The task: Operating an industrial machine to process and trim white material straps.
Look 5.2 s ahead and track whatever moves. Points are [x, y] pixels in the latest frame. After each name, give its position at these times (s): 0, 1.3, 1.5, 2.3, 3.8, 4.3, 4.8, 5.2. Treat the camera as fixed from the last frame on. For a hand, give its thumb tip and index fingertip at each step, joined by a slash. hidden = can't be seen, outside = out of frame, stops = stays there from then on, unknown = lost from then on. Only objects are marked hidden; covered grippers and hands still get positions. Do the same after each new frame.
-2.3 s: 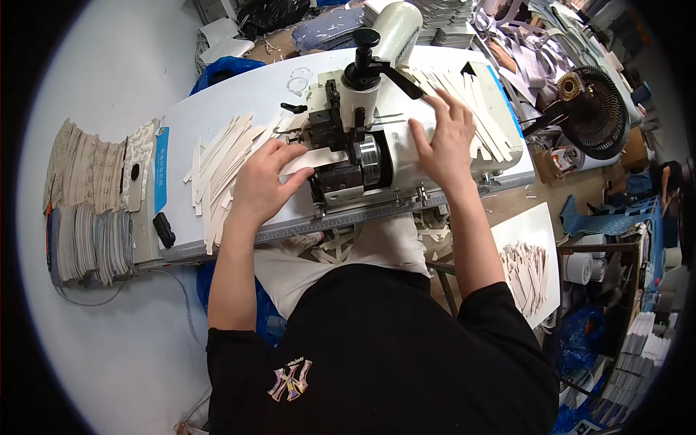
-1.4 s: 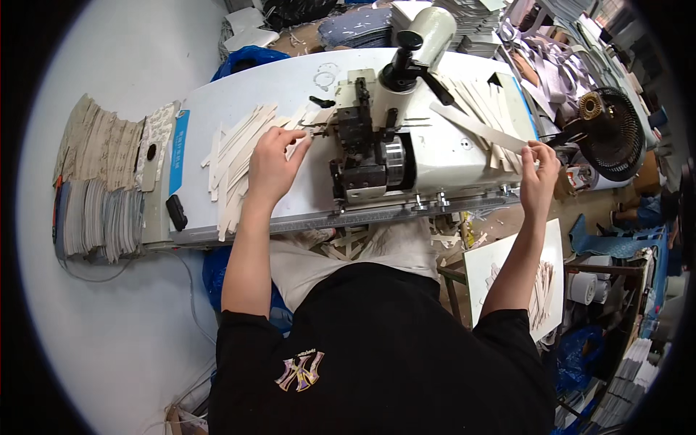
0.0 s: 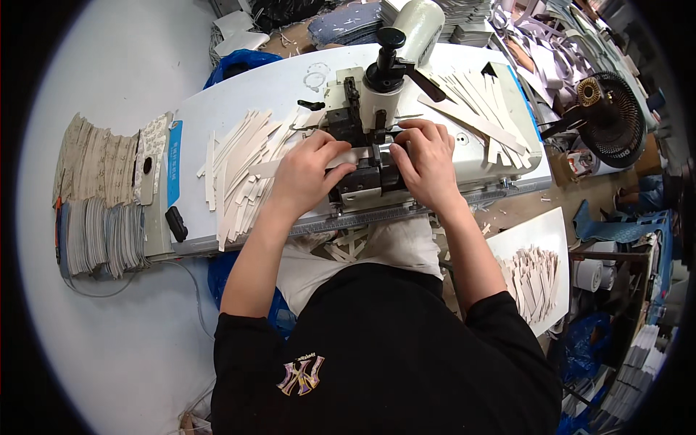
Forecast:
white strap: [310, 163] [466, 116] [466, 116] hidden hidden hidden hidden hidden
white strap: hidden [211, 150] [217, 146] [347, 155] [473, 117] hidden hidden hidden
white strap: hidden hidden hidden hidden [245, 143] [337, 154] [448, 123] [488, 108]
left hand: [351, 167]/[345, 150] [212, 157]/[204, 154] [213, 159]/[211, 157] [354, 163]/[351, 145] [237, 164]/[228, 162] [352, 165]/[347, 146] [343, 153]/[337, 143] [244, 182]/[235, 175]
right hand: [395, 148]/[399, 138] [490, 128]/[502, 116] [461, 140]/[469, 126] [400, 141]/[406, 135] [515, 132]/[525, 131] [401, 143]/[408, 132] [499, 125]/[499, 132] [531, 130]/[541, 132]

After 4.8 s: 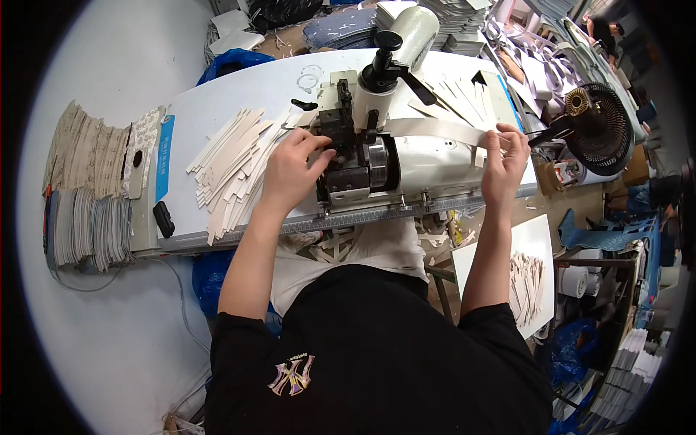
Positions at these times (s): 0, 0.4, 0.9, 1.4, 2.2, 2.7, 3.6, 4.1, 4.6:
white strap: [437, 128] [477, 115] hidden hidden hidden hidden hidden hidden hidden
white strap: hidden hidden [233, 199] [241, 212] [324, 160] [403, 148] hidden hidden hidden
white strap: hidden hidden hidden hidden hidden hidden [238, 146] [237, 148] [316, 196]
left hand: [333, 154]/[328, 144] [233, 182]/[224, 174] [223, 211]/[213, 199] [209, 230]/[209, 227] [336, 168]/[328, 147] [351, 163]/[341, 145] [228, 164]/[220, 155] [229, 168]/[221, 161] [286, 212]/[285, 187]
right hand: [487, 130]/[487, 137] [518, 136]/[528, 138] [432, 141]/[440, 127] [411, 168]/[411, 162] [392, 159]/[397, 159] [449, 144]/[453, 148] [452, 135]/[465, 118] [448, 131]/[474, 114] [375, 193]/[374, 204]

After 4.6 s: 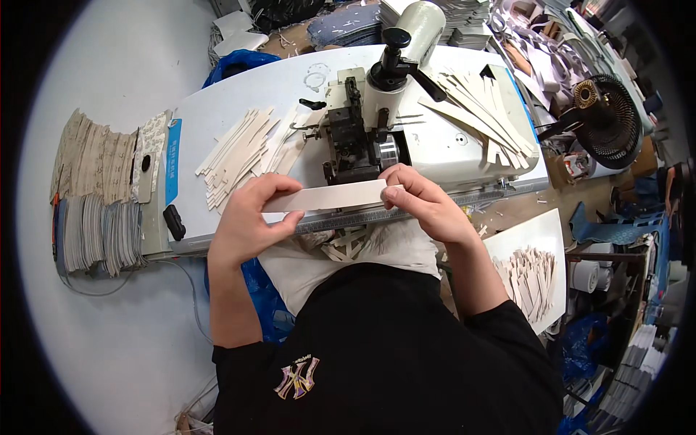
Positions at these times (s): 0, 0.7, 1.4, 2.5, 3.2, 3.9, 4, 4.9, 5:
white strap: [326, 197] [344, 156] [483, 106] hidden hidden hidden hidden hidden hidden
white strap: hidden hidden hidden [247, 146] [339, 183] [390, 147] [415, 142] hidden hidden
left hand: [297, 213]/[296, 188] [355, 164]/[350, 148] [348, 158]/[343, 146] [224, 163]/[222, 162] [348, 191]/[340, 171] [355, 165]/[349, 150] [357, 163]/[350, 149] [251, 162]/[243, 155] [252, 166]/[244, 158]
right hand: [386, 193]/[385, 203] [392, 149]/[400, 146] [527, 137]/[527, 144] [439, 159]/[444, 147] [391, 177]/[392, 180] [449, 139]/[453, 141] [471, 145]/[475, 149] [511, 137]/[522, 133] [486, 138]/[494, 130]

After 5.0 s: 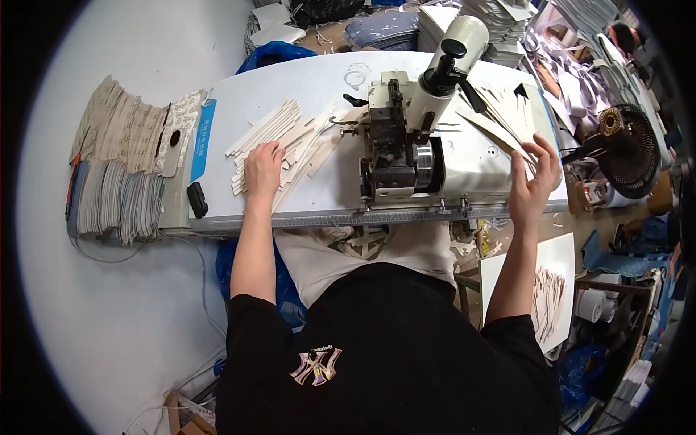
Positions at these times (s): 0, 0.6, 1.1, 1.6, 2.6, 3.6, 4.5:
white strap: [287, 139] [350, 158] [428, 149] [518, 121] hidden hidden hidden
white strap: [322, 156] [322, 156] [322, 156] [322, 156] [322, 156] [305, 170] [326, 176]
left hand: [283, 154]/[276, 145] [346, 170]/[343, 150] [393, 163]/[392, 143] [350, 160]/[349, 151] [287, 150]/[270, 139] [341, 152]/[336, 142] [308, 196]/[308, 185]
right hand: [516, 152]/[524, 146] [433, 158]/[439, 149] [484, 148]/[488, 153] [551, 151]/[552, 156] [453, 202]/[434, 214] [446, 201]/[427, 213] [446, 205]/[432, 214]

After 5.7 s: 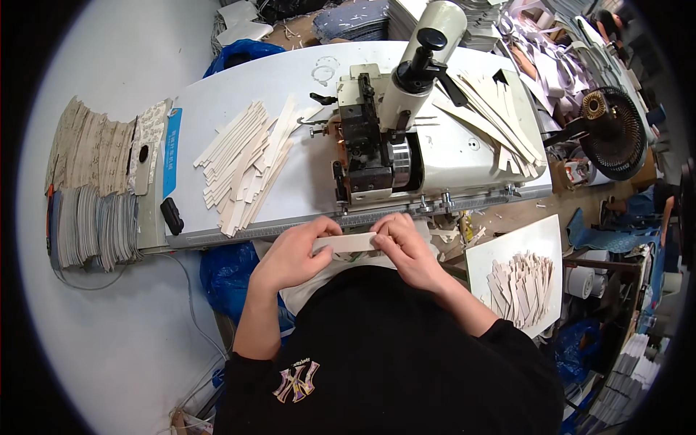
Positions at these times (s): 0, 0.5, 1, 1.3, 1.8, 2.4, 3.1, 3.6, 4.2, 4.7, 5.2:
white strap: [344, 244] [335, 160] [447, 151] [512, 125] [492, 118] stops
white strap: hidden hidden hidden hidden hidden [244, 139] [319, 168] [375, 155] [467, 186] [348, 228] [320, 189]
left hand: [337, 251]/[336, 239] [339, 173]/[334, 148] [367, 162]/[363, 144] [323, 162]/[320, 152] [250, 161]/[243, 151] [240, 155]/[236, 151] [325, 181]/[315, 156] [366, 166]/[361, 145] [386, 206]/[398, 201] [342, 212]/[364, 212] [336, 197]/[330, 182]
right hand: [380, 235]/[378, 241] [420, 162]/[425, 157] [491, 148]/[494, 151] [535, 144]/[534, 148] [515, 145]/[525, 140] [424, 201]/[407, 210] [396, 228]/[387, 230] [429, 146]/[436, 146] [439, 237]/[447, 236] [408, 236]/[402, 238] [424, 202]/[407, 207]

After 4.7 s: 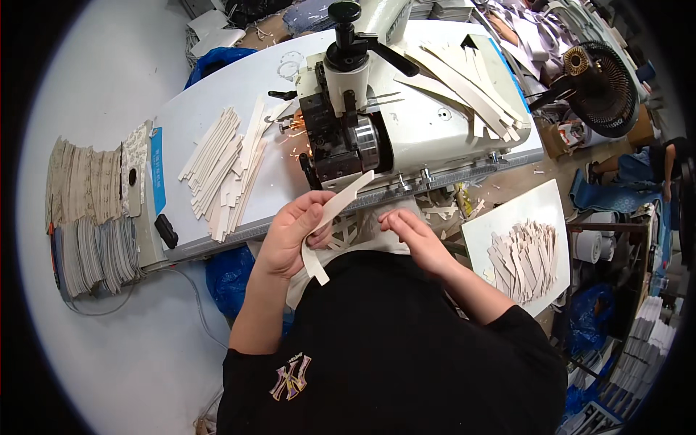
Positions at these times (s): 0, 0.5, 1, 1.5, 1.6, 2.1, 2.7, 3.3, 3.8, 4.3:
white strap: [324, 217] [293, 183] [296, 156] [308, 149] [321, 144] [348, 158] [351, 211] [525, 36] [478, 86] [478, 86]
left hand: [313, 203]/[337, 199] [306, 189]/[300, 175] [307, 165]/[301, 142] [317, 156]/[312, 134] [323, 153]/[318, 134] [336, 173]/[331, 180] [351, 230]/[347, 256] [358, 231]/[367, 247] [331, 222]/[338, 229] [267, 197]/[273, 198]
right hand: [389, 218]/[386, 221] [407, 181]/[392, 188] [409, 182]/[392, 190] [389, 142]/[399, 130] [382, 128]/[389, 118] [404, 130]/[407, 121] [363, 211]/[359, 206] [524, 49]/[522, 35] [466, 163]/[460, 158] [411, 177]/[398, 186]

